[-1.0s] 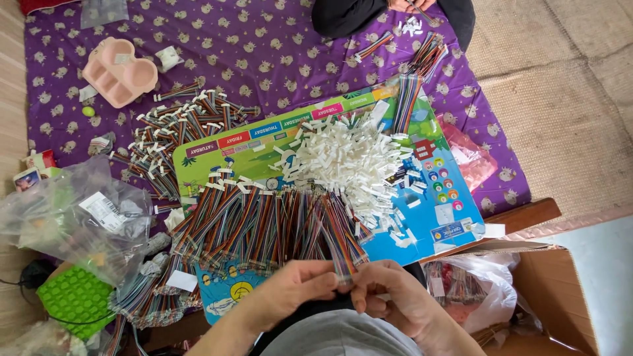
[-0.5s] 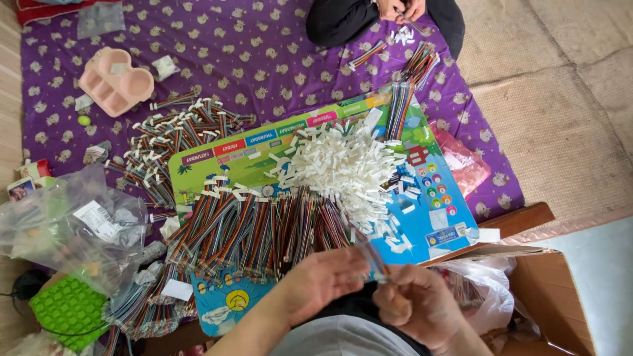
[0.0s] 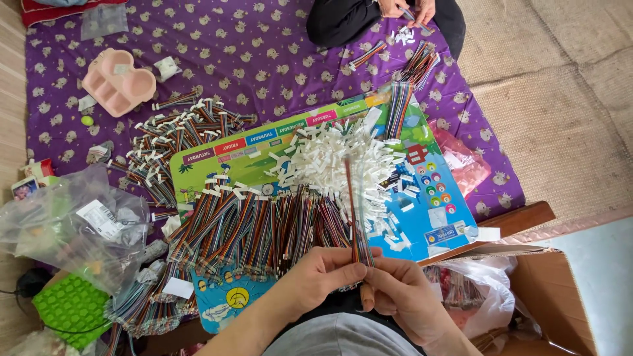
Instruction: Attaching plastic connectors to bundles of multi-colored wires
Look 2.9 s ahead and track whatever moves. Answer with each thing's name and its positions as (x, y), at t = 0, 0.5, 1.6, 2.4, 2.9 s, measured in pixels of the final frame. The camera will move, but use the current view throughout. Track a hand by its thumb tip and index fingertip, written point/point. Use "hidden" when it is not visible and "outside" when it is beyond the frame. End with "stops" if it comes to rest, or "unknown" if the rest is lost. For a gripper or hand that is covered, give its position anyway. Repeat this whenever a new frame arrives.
multi-colored wire bundle: (358, 225) (334, 245) (322, 291) (323, 291) (300, 301)
small white plastic connector: hidden hidden hidden (355, 234) (356, 254)
left hand: (367, 268)/(382, 269) (319, 196)/(332, 192) (364, 256)/(364, 267) (355, 261)/(363, 268) (345, 273)/(345, 285)
right hand: (366, 269)/(360, 282) (350, 292)/(338, 305) (367, 229)/(346, 236) (363, 239)/(344, 250) (363, 260)/(354, 236)

